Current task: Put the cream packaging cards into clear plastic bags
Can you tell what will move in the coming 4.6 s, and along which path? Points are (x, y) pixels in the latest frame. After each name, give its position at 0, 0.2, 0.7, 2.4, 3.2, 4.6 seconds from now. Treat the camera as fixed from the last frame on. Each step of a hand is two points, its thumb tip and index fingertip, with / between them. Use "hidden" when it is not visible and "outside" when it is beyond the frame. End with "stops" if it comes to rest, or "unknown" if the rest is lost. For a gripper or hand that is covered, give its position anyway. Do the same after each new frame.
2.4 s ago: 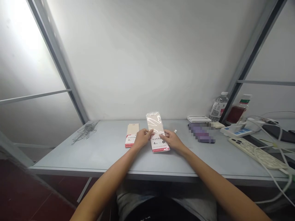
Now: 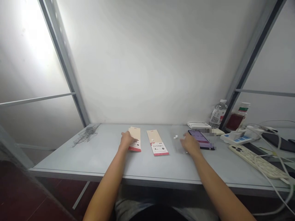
cream packaging card with red stripe: (135, 139) (135, 139) (136, 136) (152, 145) (155, 141) (153, 137)
clear plastic bag: (180, 139) (180, 140) (180, 140) (170, 134) (171, 137) (169, 135)
left hand: (138, 140)/(131, 137) (137, 140)/(132, 136) (134, 136)/(131, 136) (151, 139)/(144, 143) (153, 137)/(153, 139) (152, 134)/(152, 134)
right hand: (182, 138)/(184, 136) (184, 139)/(184, 133) (185, 136)/(184, 136) (172, 133)/(173, 138) (172, 133)/(177, 138) (173, 135)/(176, 139)

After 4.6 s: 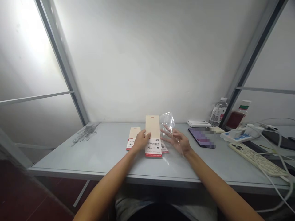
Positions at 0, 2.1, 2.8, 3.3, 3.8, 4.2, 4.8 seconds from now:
clear plastic bag: (169, 134) (175, 141) (171, 141) (169, 143) (167, 143) (165, 142) (162, 138)
left hand: (152, 133)/(152, 133) (153, 136)/(150, 139) (154, 136)/(152, 139) (154, 135)/(153, 137) (154, 135)/(151, 136) (153, 133)/(151, 132) (150, 132)/(149, 132)
right hand: (173, 133)/(176, 137) (179, 130)/(178, 134) (173, 131)/(173, 134) (168, 133)/(162, 131) (166, 135)/(162, 135) (162, 139)/(159, 139) (159, 142)/(156, 142)

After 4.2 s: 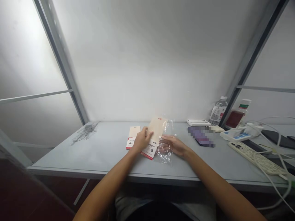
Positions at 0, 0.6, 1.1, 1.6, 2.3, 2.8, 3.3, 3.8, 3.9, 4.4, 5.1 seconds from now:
cream packaging card with red stripe: (153, 137) (153, 135) (157, 134) (160, 135) (162, 138) (163, 136) (161, 138) (160, 140) (160, 140) (159, 138) (160, 141)
clear plastic bag: (165, 141) (162, 137) (164, 137) (162, 137) (161, 138) (163, 136) (161, 138) (160, 140) (160, 140) (159, 138) (160, 141)
left hand: (153, 132)/(151, 132) (150, 131)/(149, 131) (153, 132)/(155, 136) (156, 136)/(155, 136) (157, 138)/(153, 141) (149, 127)/(155, 134) (157, 135)/(154, 140) (157, 137)/(154, 140) (156, 137)/(153, 141) (155, 134)/(153, 139) (146, 133)/(143, 134)
right hand: (162, 138)/(159, 138) (159, 141)/(156, 141) (162, 138)/(160, 139) (161, 140)/(159, 140) (162, 137)/(159, 140) (162, 135)/(160, 140) (160, 139)/(158, 144) (159, 141)/(158, 146) (159, 141)/(158, 147) (160, 138)/(160, 143) (168, 137)/(168, 136)

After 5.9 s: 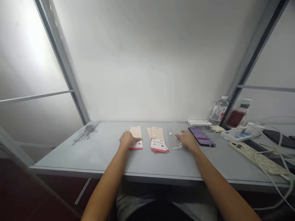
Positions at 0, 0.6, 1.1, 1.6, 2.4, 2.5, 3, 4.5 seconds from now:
cream packaging card with red stripe: (136, 138) (153, 138) (154, 139) (154, 135) (153, 131) (153, 131) (152, 131) (157, 134)
clear plastic bag: (176, 137) (172, 135) (171, 136) (169, 132) (165, 132) (165, 132) (164, 133) (162, 135)
left hand: (140, 140)/(131, 136) (151, 136)/(152, 132) (153, 137)/(155, 131) (153, 133)/(152, 128) (149, 130)/(148, 124) (149, 130)/(148, 124) (148, 129)/(147, 123) (155, 134)/(157, 134)
right hand: (175, 134)/(179, 133) (173, 130)/(178, 133) (173, 132)/(178, 134) (173, 136)/(175, 135) (170, 132)/(162, 127) (169, 132)/(161, 128) (166, 132)/(159, 132) (162, 139)/(159, 141)

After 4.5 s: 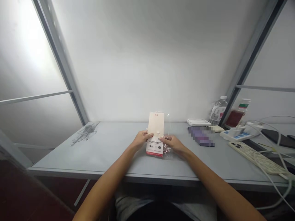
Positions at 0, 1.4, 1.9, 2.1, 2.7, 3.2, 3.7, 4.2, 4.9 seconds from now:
cream packaging card with red stripe: (156, 134) (160, 139) (160, 141) (159, 143) (161, 140) (161, 140) (160, 142) (159, 144) (159, 138)
clear plastic bag: (161, 136) (159, 140) (159, 141) (159, 143) (161, 140) (161, 140) (160, 142) (159, 144) (159, 138)
left hand: (154, 135)/(156, 135) (154, 134)/(154, 140) (155, 135)/(148, 138) (155, 137)/(149, 137) (152, 131)/(153, 134) (157, 137)/(157, 141) (157, 139)/(154, 143) (158, 141)/(156, 143) (156, 136)/(154, 139)

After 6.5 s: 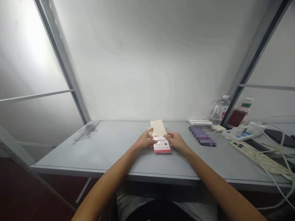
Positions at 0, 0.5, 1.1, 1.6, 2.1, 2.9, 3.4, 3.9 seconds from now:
left hand: (158, 142)/(152, 129) (151, 137)/(148, 137) (154, 140)/(150, 134) (147, 132)/(146, 138) (153, 138)/(151, 141) (156, 134)/(154, 137) (157, 140)/(158, 134) unknown
right hand: (164, 135)/(162, 135) (166, 138)/(166, 135) (164, 137)/(163, 135) (166, 135)/(167, 139) (165, 137)/(167, 142) (164, 135)/(163, 137) (162, 137)/(160, 140) (163, 138)/(161, 141)

